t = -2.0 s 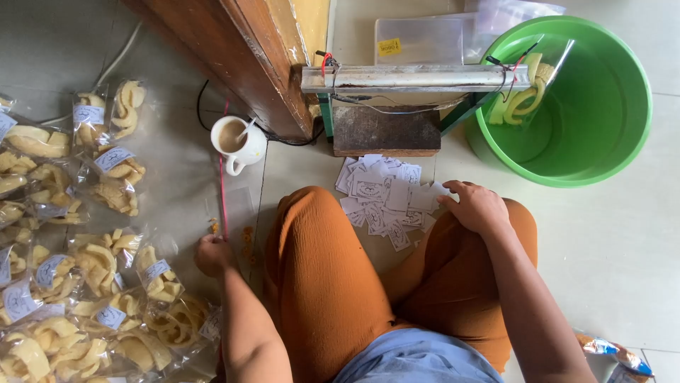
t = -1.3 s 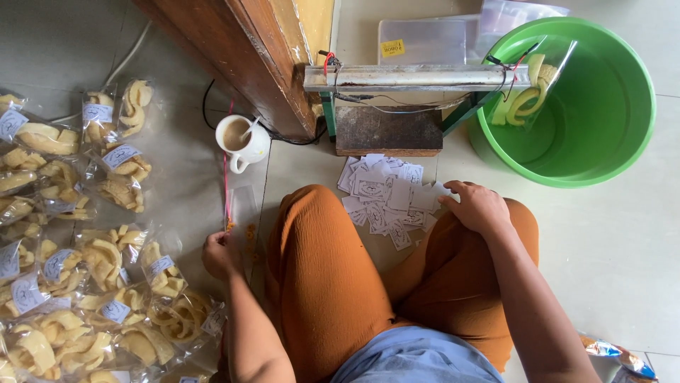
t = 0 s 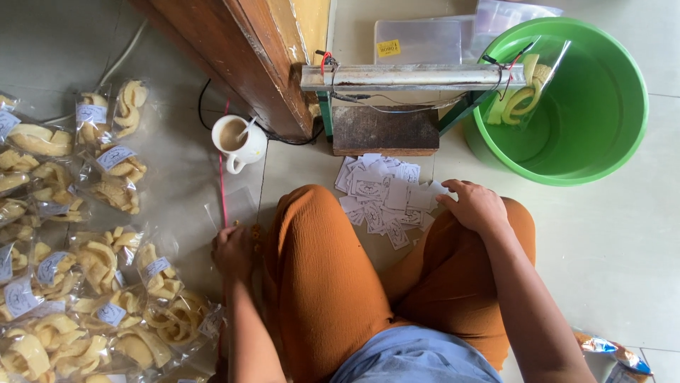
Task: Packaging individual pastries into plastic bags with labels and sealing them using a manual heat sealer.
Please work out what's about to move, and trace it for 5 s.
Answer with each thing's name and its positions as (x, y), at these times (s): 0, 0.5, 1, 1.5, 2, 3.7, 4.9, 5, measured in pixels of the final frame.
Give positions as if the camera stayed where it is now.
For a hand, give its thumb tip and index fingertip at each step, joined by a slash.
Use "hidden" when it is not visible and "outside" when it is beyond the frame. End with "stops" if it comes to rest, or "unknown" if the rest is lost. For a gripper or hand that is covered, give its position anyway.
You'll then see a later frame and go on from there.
clear bag of curled pastries: (521, 94) (521, 94) (521, 94) (521, 94) (521, 94) (565, 105) (338, 191) (340, 192)
small orange snack piece: (255, 231) (266, 225) (280, 217) (298, 207) hidden hidden hidden hidden
left hand: (245, 230)/(243, 229) (253, 235)/(252, 231) (256, 234)/(247, 233) (299, 211)/(298, 202) outside (363, 285)/(352, 260) (336, 187)/(319, 168) (329, 189)/(316, 169)
right hand: (440, 197)/(445, 186) (440, 197)/(445, 186) (440, 197)/(445, 187) (441, 196)/(444, 185) (450, 206)/(453, 193) (575, 124)/(592, 101) (398, 194)/(391, 179) (401, 187)/(394, 170)

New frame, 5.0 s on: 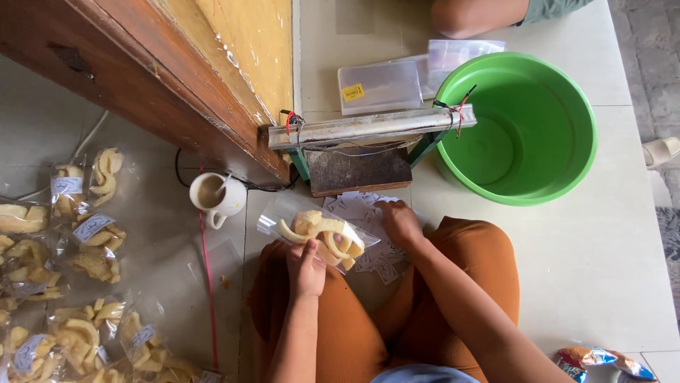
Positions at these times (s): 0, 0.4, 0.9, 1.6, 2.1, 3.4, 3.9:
clear bag of curled pastries: (322, 236) (331, 233) (343, 238) (352, 241) (370, 249) (393, 277) (403, 277)
small white paper label: hidden (382, 226) (391, 229) (395, 228) (404, 229) (400, 263) (404, 256)
left hand: (311, 235)/(297, 216) (341, 250)/(316, 217) (357, 254)/(331, 217) (371, 263)/(348, 224) (375, 267)/(350, 233) (391, 282)/(389, 248) (390, 287)/(397, 252)
right hand: (383, 220)/(374, 205) (389, 217)/(388, 209) (395, 226)/(387, 211) (406, 225)/(397, 209) (413, 218)/(403, 210) (404, 264)/(396, 265) (415, 272)/(399, 266)

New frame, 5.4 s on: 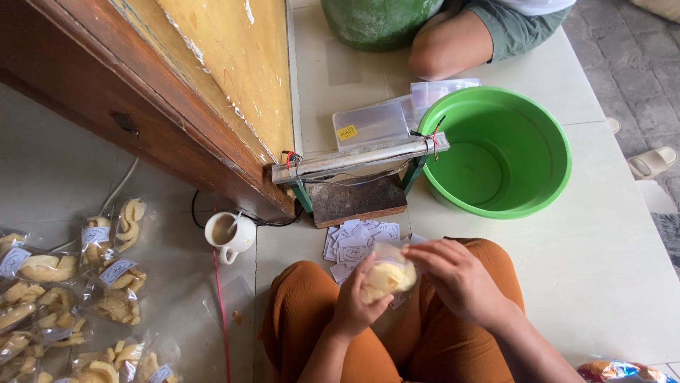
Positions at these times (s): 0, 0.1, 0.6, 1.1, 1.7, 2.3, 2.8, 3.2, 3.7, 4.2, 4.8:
clear bag of curled pastries: (387, 274) (376, 276) (403, 301) (399, 294) (403, 301) (396, 292) (389, 273) (397, 285) (389, 274) (346, 235) (373, 234)
left hand: (390, 298)/(375, 255) (386, 296)/(366, 254) (377, 316)/(371, 271) (373, 299)/(377, 291) (382, 309)/(384, 308) (374, 298)/(377, 295) (348, 269)/(351, 275) (356, 260)/(357, 253) (376, 264)/(376, 253) (328, 242)/(328, 243) (351, 241)/(338, 245)
right hand: (423, 268)/(405, 252) (423, 260)/(410, 233) (413, 286)/(406, 278) (426, 294)/(418, 285) (436, 298)/(423, 294) (423, 294)/(417, 287) (435, 256)/(431, 262) (435, 241)/(432, 244) (419, 257)/(410, 233) (437, 219)/(437, 223) (393, 239)/(392, 229)

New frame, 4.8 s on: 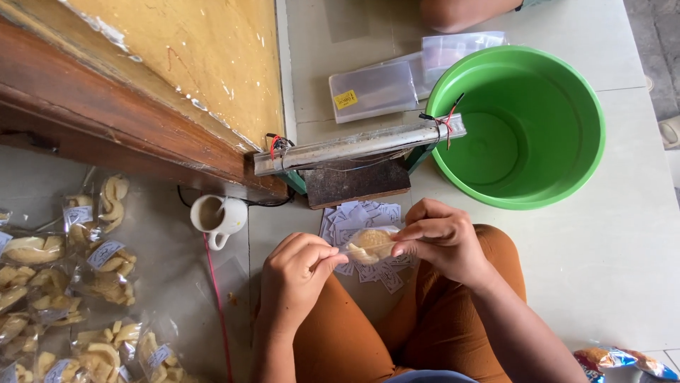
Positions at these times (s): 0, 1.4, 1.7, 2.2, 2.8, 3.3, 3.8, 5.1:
clear bag of curled pastries: (371, 246) (368, 217) (368, 217) (367, 215) (353, 209) (377, 279) (404, 354) (368, 372)
left hand: (346, 254)/(331, 260) (322, 181)/(323, 183) (322, 181)/(323, 183) (320, 183)/(321, 185) (338, 227)/(340, 229) (319, 291)/(328, 287) outside/(395, 350) outside/(336, 323)
right hand: (393, 251)/(393, 240) (394, 163)/(392, 167) (395, 164)/(393, 167) (393, 164)/(391, 168) (360, 234)/(361, 208) (386, 319)/(394, 222) (425, 369)/(424, 302) (498, 374)/(467, 307)

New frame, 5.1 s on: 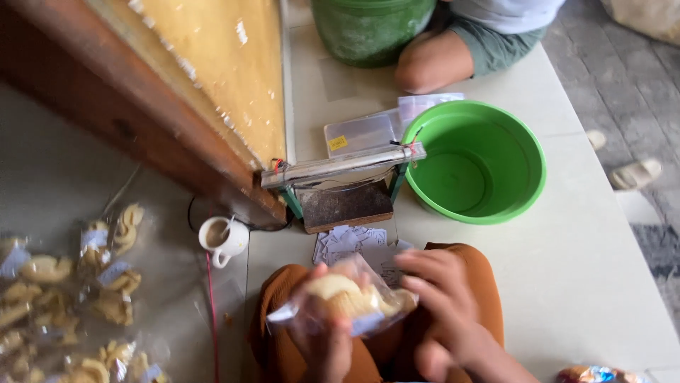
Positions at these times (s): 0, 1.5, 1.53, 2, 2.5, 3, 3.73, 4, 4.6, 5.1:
clear bag of curled pastries: (345, 299) (365, 265) (369, 268) (404, 339) (373, 280) (367, 281) (395, 292) (381, 278) (392, 288) (371, 239)
small white paper label: (367, 322) (369, 275) (372, 278) (368, 285) (364, 293) (360, 301) (379, 315) (370, 294) (372, 293) (356, 246)
left hand: (343, 317)/(322, 267) (335, 262)/(347, 229) (338, 265)/(350, 231) (378, 335)/(376, 294) (274, 362)/(258, 297) (343, 303)/(329, 271) (356, 303)/(351, 275) (348, 288)/(353, 267) (337, 267)/(361, 256) (344, 265)/(324, 225)
right hand: (456, 325)/(430, 274) (460, 319)/(479, 303) (438, 325)/(455, 268) (415, 309)/(409, 290) (410, 305)/(396, 252) (440, 263)/(434, 225) (472, 299)/(432, 255) (437, 256)/(416, 257) (436, 235)/(420, 253) (416, 236)/(412, 225)

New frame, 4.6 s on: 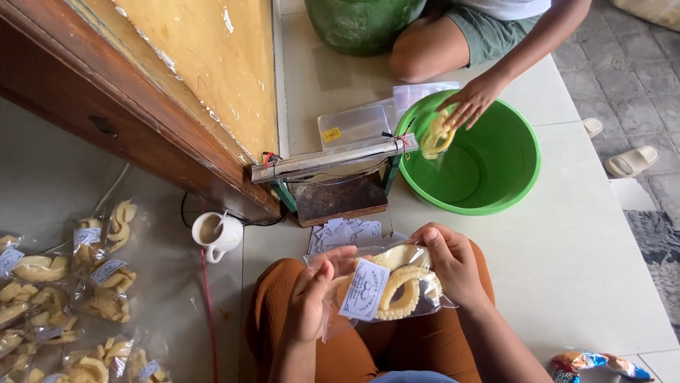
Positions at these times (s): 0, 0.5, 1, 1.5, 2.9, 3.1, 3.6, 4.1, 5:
clear bag of curled pastries: (385, 284) (363, 235) (358, 241) (361, 247) (310, 268) hidden hidden hidden hidden
small white paper label: (364, 289) (348, 243) (356, 231) (339, 228) (293, 289) hidden hidden hidden hidden
left hand: (328, 265)/(353, 253) (336, 262)/(316, 223) (286, 257)/(311, 228) (333, 267)/(325, 236) (276, 301)/(255, 269) outside/(38, 382) (217, 305)/(218, 309) (245, 325)/(238, 331) (223, 340)/(218, 327)
right hand: (428, 230)/(412, 248) (408, 231)/(405, 220) (405, 240)/(408, 253) (400, 237)/(400, 212) (399, 262)/(397, 239) (393, 276)/(386, 251) (383, 276)/(382, 258) stops

